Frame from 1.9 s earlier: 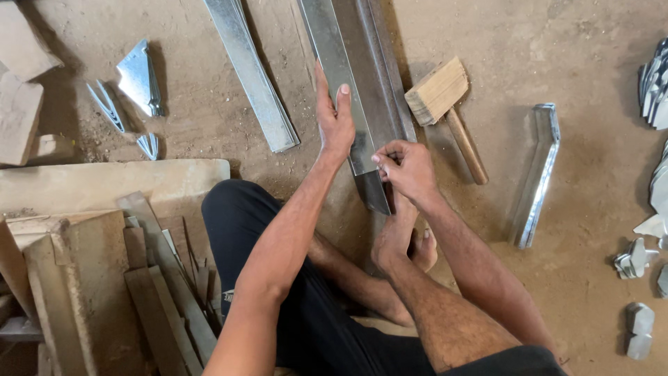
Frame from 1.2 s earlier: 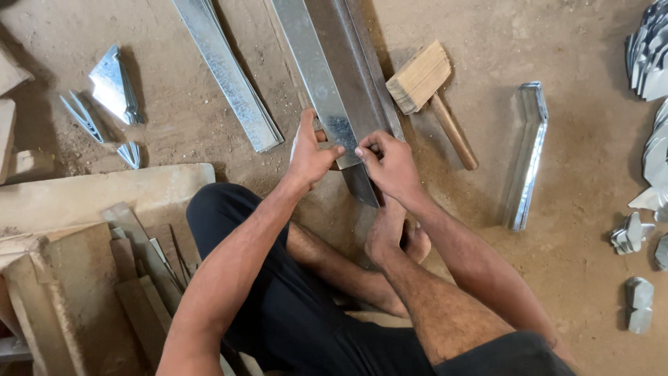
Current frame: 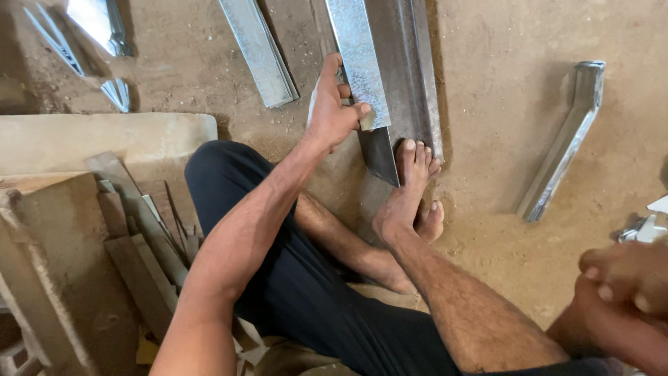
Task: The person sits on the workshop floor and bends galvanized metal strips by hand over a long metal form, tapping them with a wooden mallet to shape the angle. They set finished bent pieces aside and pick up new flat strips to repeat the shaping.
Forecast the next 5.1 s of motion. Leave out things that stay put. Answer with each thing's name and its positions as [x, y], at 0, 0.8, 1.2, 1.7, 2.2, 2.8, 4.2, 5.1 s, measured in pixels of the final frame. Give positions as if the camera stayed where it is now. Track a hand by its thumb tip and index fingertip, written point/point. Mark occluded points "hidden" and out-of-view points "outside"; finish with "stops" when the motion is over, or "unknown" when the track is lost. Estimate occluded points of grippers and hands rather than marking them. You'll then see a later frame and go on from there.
wooden mallet: [486, 112] [511, 120] [531, 86] [499, 34] [477, 49] [476, 50] outside [604, 30]
galvanized metal strip with rounded end: [356, 50] [357, 47] [361, 62] [368, 66] [363, 57] [359, 51] [363, 58] [363, 55]
left hand: [366, 105]/[351, 59] [368, 107]/[353, 61] [374, 112]/[355, 58] [380, 137]/[364, 96] [379, 143]/[361, 99] [379, 150]/[362, 108] outside outside
right hand: [392, 177]/[402, 166] [402, 185]/[417, 148] [472, 178]/[478, 160] [467, 110]/[471, 117] [462, 114]/[459, 128] [464, 115]/[462, 130] [430, 21]/[415, 50] outside

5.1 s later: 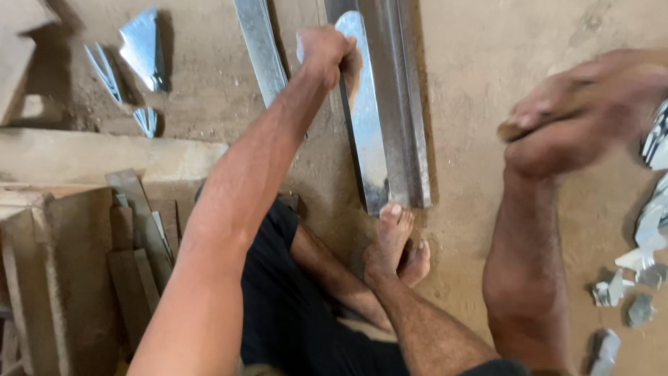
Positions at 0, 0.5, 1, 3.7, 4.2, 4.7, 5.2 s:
wooden mallet: [553, 113] [615, 134] [460, 33] hidden [425, 134] [591, 191] [514, 110]
galvanized metal strip with rounded end: [365, 113] [365, 113] [363, 113] [367, 127] [367, 128] [367, 127] [365, 117]
left hand: [361, 25]/[356, 41] [357, 25]/[351, 34] [356, 29]/[347, 39] [354, 51]/[343, 60] [355, 43]/[343, 54] [357, 41]/[344, 50] [353, 29]/[343, 39]
right hand: [590, 80]/[539, 87] [514, 98]/[485, 106] [459, 128]/[462, 129] [480, 208]/[468, 213] [429, 185]/[445, 196] [540, 204]/[493, 193] [481, 145]/[462, 160]

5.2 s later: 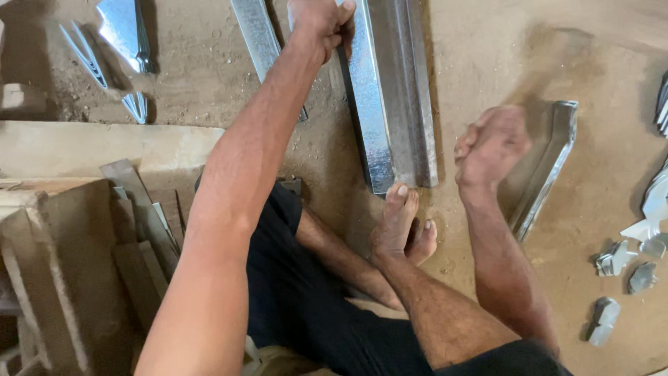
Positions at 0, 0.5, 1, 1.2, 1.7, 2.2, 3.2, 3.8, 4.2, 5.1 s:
wooden mallet: [532, 81] [460, 2] [561, 9] [611, 12] outside outside hidden [459, 111] [575, 118] [561, 151]
galvanized metal strip with rounded end: [368, 92] [367, 85] [368, 85] [367, 87] [368, 86] [365, 85] [359, 82] [358, 85] [362, 89] [414, 71]
left hand: outside/[342, 6] outside outside outside outside outside [366, 114]/[362, 100] [365, 109]/[362, 93] [367, 110]/[362, 94] [428, 111]/[456, 72]
right hand: [492, 118]/[472, 135] [453, 89]/[451, 120] [467, 80]/[460, 86] [506, 64]/[476, 86] [466, 45]/[454, 76] [503, 31]/[467, 61] [523, 188]/[493, 180] [462, 194]/[461, 200] [491, 208]/[479, 220] [398, 140]/[428, 112]

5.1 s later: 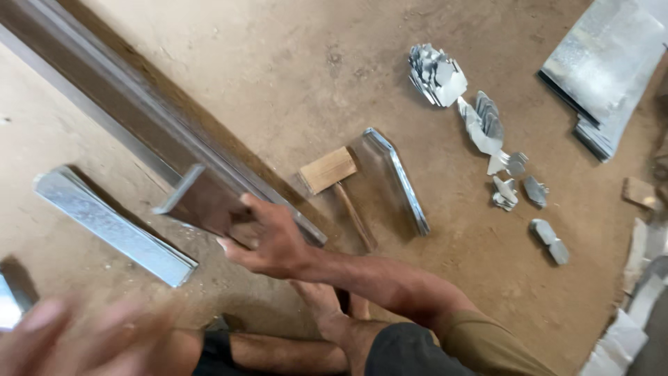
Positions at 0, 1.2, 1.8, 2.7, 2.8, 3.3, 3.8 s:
wooden mallet: [334, 181] [339, 181] [347, 179] [366, 173] [346, 196] [271, 149] [297, 95]
galvanized metal strip with rounded end: [204, 204] [200, 203] [222, 214] [242, 226] [245, 223] [229, 216] [228, 217]
left hand: [151, 244]/[141, 222] [246, 248]/[229, 233] [247, 240]/[234, 226] [270, 255]/[252, 241] [281, 265]/[265, 253] [175, 167]/[178, 170] [172, 166]/[172, 176]
right hand: [231, 246]/[232, 218] [366, 230]/[370, 224] [406, 243]/[401, 240] [345, 224]/[342, 224] [304, 228]/[304, 228] [308, 183]/[302, 199] [317, 133]/[313, 148]

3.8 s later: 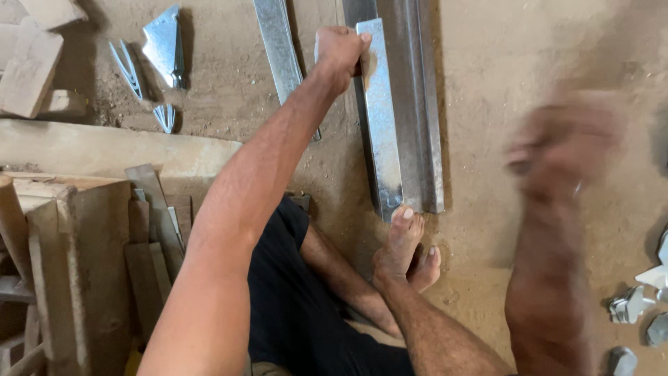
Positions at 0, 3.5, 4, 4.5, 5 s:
wooden mallet: [621, 47] [612, 206] [595, 125] [519, 76] [452, 33]
left hand: [377, 22]/[370, 34] [379, 42]/[369, 49] [378, 36]/[367, 50] [373, 26]/[368, 32] [375, 26]/[369, 31]
right hand: [573, 110]/[539, 120] [556, 217]/[498, 211] [535, 168]/[500, 167] [487, 119]/[472, 143] [450, 110]/[463, 139]

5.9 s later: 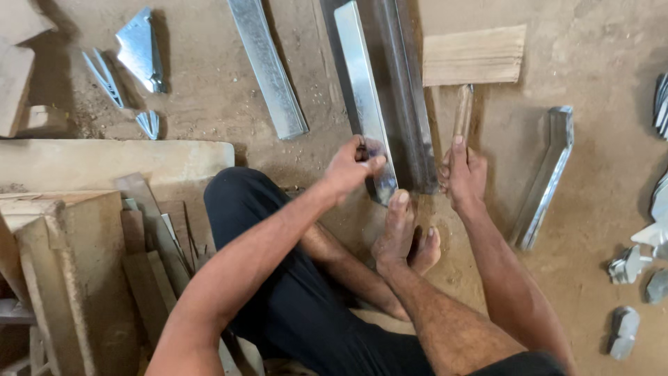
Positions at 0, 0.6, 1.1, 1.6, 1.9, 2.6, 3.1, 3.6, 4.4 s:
wooden mallet: [472, 71] [548, 80] [592, 232] [437, 148] [463, 134] [463, 134] [467, 143] [448, 150] [508, 173]
galvanized metal strip with rounded end: [366, 101] [362, 89] [365, 96] [362, 94] [390, 68] [432, 97] [371, 67] [370, 86] [382, 119]
left hand: [389, 146]/[383, 133] [370, 111]/[365, 104] [370, 111]/[365, 103] [370, 110]/[367, 100] [384, 97]/[379, 76] [414, 105]/[408, 92] [364, 38]/[354, 19] [370, 43]/[367, 53] [380, 103]/[369, 90]
right hand: [459, 136]/[448, 160] [502, 174]/[484, 179] [587, 247]/[539, 230] [452, 211]/[459, 213] [508, 177]/[488, 175] [410, 117]/[406, 105] [465, 203]/[472, 201] [449, 221]/[455, 229] [481, 236]/[478, 241]

